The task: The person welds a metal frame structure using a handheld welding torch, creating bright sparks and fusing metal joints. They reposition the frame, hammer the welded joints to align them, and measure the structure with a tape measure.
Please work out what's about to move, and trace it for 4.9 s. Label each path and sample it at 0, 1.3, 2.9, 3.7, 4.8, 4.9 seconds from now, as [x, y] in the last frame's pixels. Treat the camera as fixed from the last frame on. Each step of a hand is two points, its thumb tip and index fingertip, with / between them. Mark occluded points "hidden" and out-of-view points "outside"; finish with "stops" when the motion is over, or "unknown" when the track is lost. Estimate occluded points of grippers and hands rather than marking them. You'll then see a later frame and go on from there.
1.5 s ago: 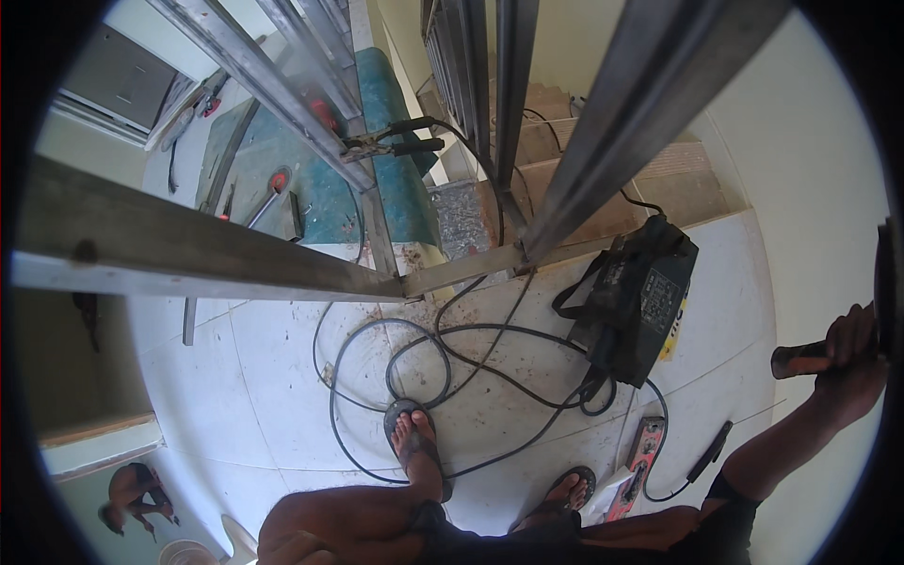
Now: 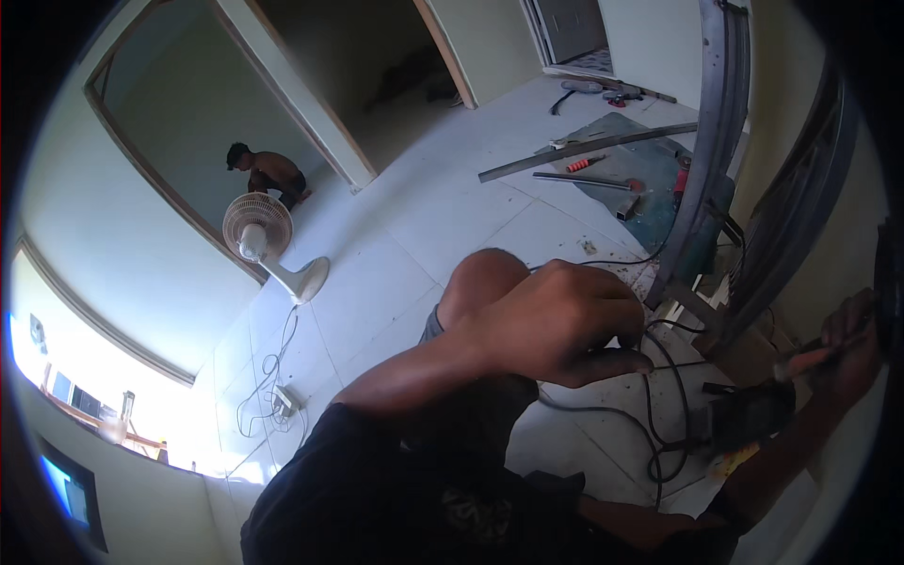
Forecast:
hammer with worn orange handle: [815, 357] [687, 294] [587, 319] [595, 332] stops
left hand: [638, 366]/[623, 339] [609, 394]/[622, 374] [608, 382]/[616, 368] [569, 382]/[555, 365] unknown
right hand: [878, 298]/[866, 294] [682, 281]/[677, 289] [577, 331]/[584, 323] outside [227, 543]/[239, 544] [224, 540]/[235, 540]

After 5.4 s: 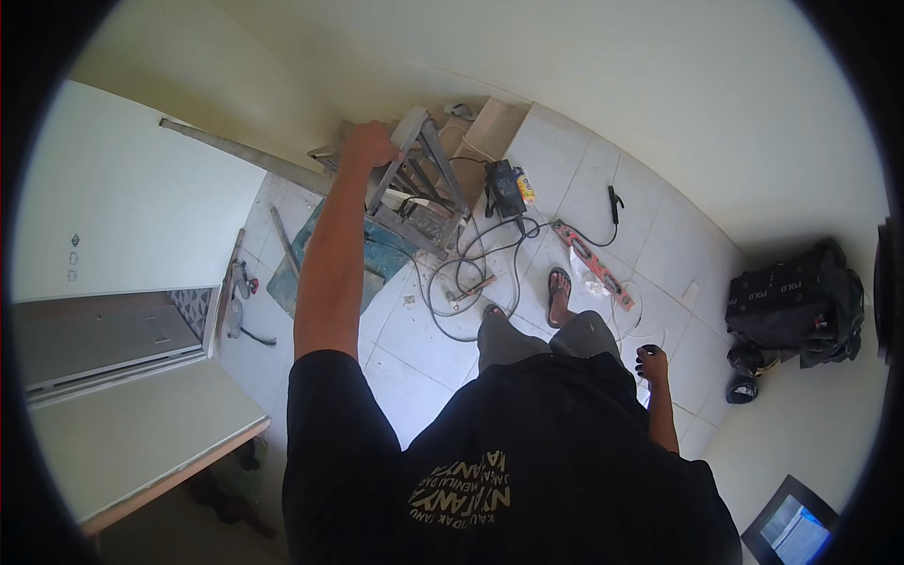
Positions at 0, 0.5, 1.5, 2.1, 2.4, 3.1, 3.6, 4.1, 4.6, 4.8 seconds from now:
left hand: [396, 159]/[379, 144] [445, 206]/[436, 197] [533, 323]/[527, 328] [524, 230]/[520, 236] [523, 226]/[529, 237] [542, 152]/[549, 160] [515, 116]/[518, 125] [627, 117]/[627, 129] [666, 73]/[658, 82] [674, 59]/[665, 68]
right hand: [640, 350]/[640, 350] [644, 376]/[643, 377] [684, 282]/[682, 283] [685, 250]/[682, 252] [654, 153]/[652, 155] [535, 52]/[535, 55] [488, 42]/[487, 45] [494, 44]/[491, 46] [529, 18]/[523, 23] outside

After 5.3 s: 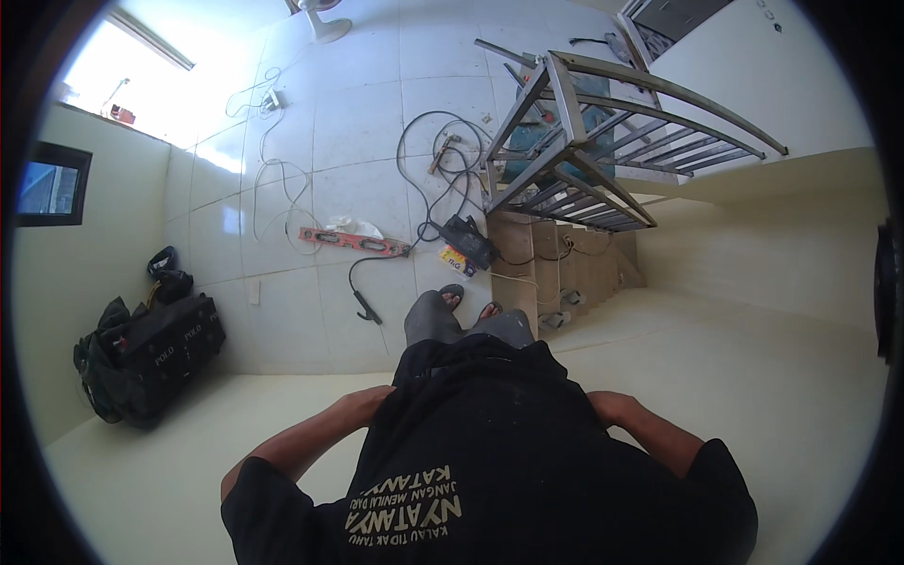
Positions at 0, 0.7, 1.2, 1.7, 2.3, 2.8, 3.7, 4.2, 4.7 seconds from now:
left hand: [405, 417]/[411, 405] [401, 412]/[409, 397] [411, 415]/[416, 402] [411, 416]/[417, 403] [407, 419]/[413, 406] [401, 422]/[407, 408] [398, 433]/[403, 422] stops
right hand: [584, 428]/[579, 416] [577, 425]/[573, 411] [578, 419]/[577, 409] [579, 422]/[577, 410] [577, 424]/[572, 410] [582, 354]/[584, 342] [566, 109]/[588, 110] stops

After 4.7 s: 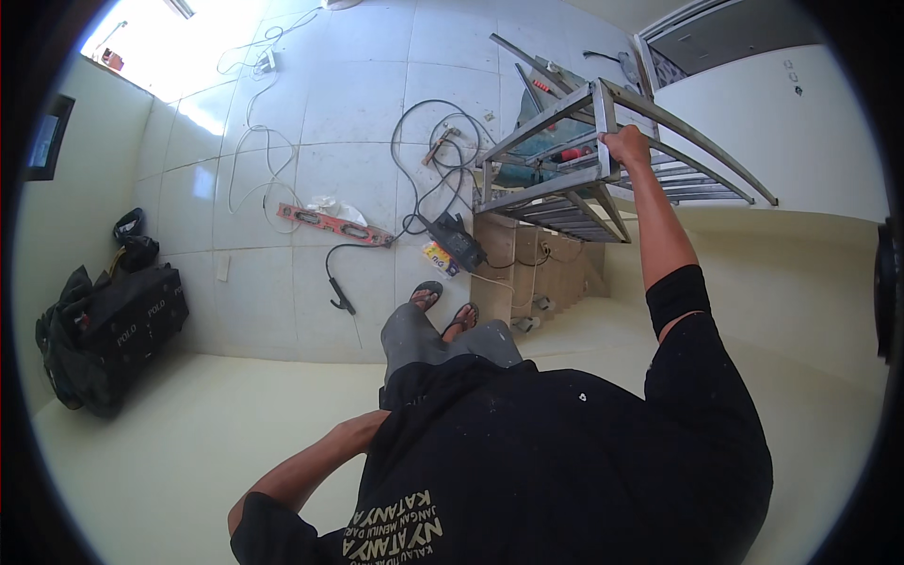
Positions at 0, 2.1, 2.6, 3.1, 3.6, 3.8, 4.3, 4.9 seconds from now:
left hand: [404, 444]/[407, 432] [454, 355]/[452, 352] [490, 376]/[491, 367] [535, 384]/[531, 372] [536, 371]/[533, 361] [530, 377]/[529, 364] [522, 398]/[522, 380] [485, 416]/[487, 399]
right hand: [599, 135]/[618, 142] [548, 370]/[543, 373] [572, 352]/[568, 352] [583, 347]/[578, 349] [586, 352]/[581, 352] [586, 353]/[580, 354] [588, 343]/[584, 344] [574, 327]/[572, 328]

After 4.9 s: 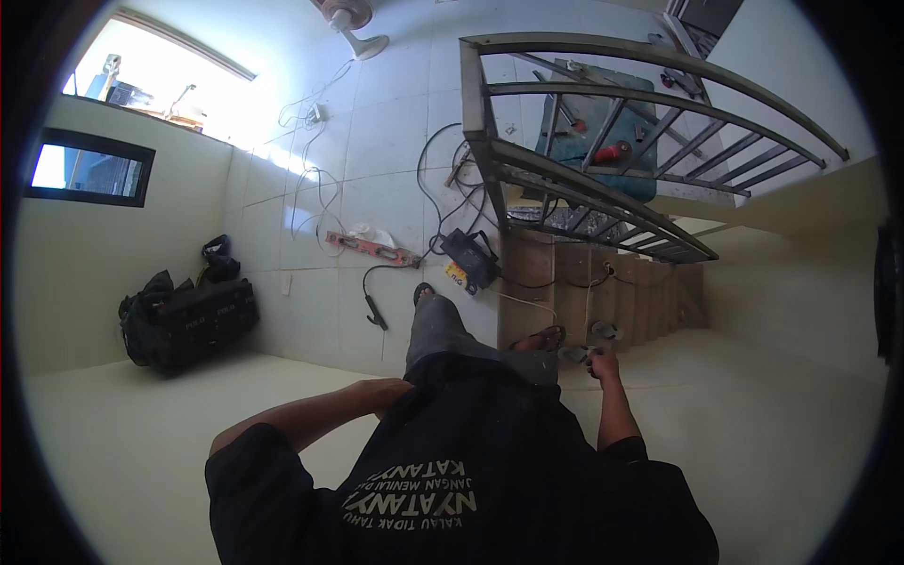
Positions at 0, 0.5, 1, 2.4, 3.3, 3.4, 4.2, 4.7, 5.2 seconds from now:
white tape measure: hidden hidden hidden [577, 67] [577, 67] [577, 67] [577, 67] [579, 67] [528, 84]
left hand: [399, 423]/[413, 408] [330, 290]/[328, 286] [315, 274]/[318, 279] [428, 14]/[429, 17] [545, 97]/[555, 93] [545, 97]/[555, 94] [563, 84]/[570, 78] [581, 77]/[592, 74] [524, 87]/[531, 85]
right hand: [591, 353]/[590, 355] [536, 329]/[541, 332] [443, 277]/[455, 280] [386, 110]/[383, 117] [516, 118]/[519, 122] [517, 117]/[520, 121] [528, 112]/[532, 115] [532, 113]/[536, 117] [523, 87]/[536, 93]

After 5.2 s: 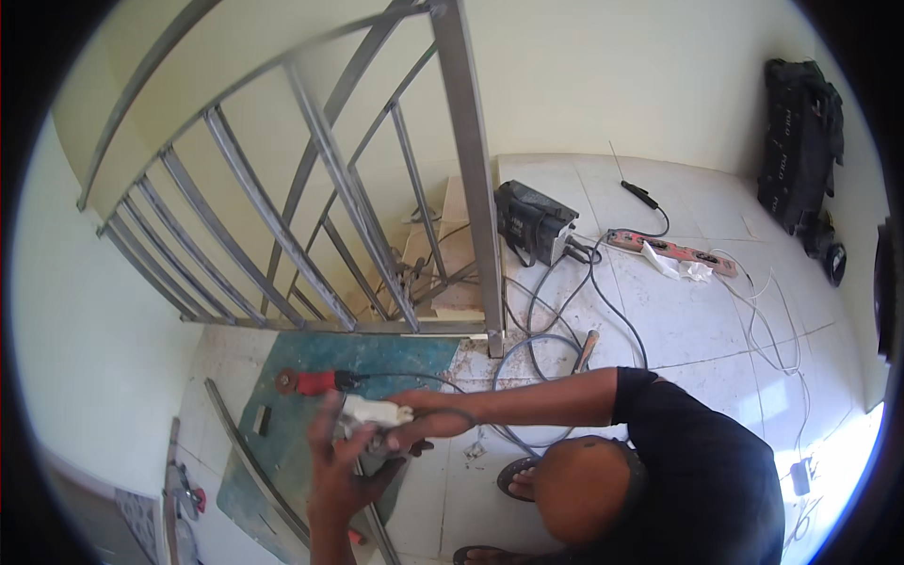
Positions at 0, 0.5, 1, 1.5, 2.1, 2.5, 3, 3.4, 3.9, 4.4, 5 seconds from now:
white tape measure: [370, 421] [439, 272] [570, 179] [510, 26] hidden hidden hidden outside outside [698, 41] [548, 443]
left hand: [397, 464]/[363, 414] [372, 297]/[413, 219] [541, 229]/[520, 159] [358, 171]/[289, 85] unknown
right hand: [396, 447]/[374, 439] [459, 321]/[434, 247] [572, 203]/[543, 183] [501, 36]/[498, 38] [448, 23]/[443, 25] [449, 21]/[444, 25] [458, 19]/[449, 32] [457, 19]/[447, 35] [456, 20]/[450, 36] [469, 29]/[457, 43] [498, 267]/[505, 267]

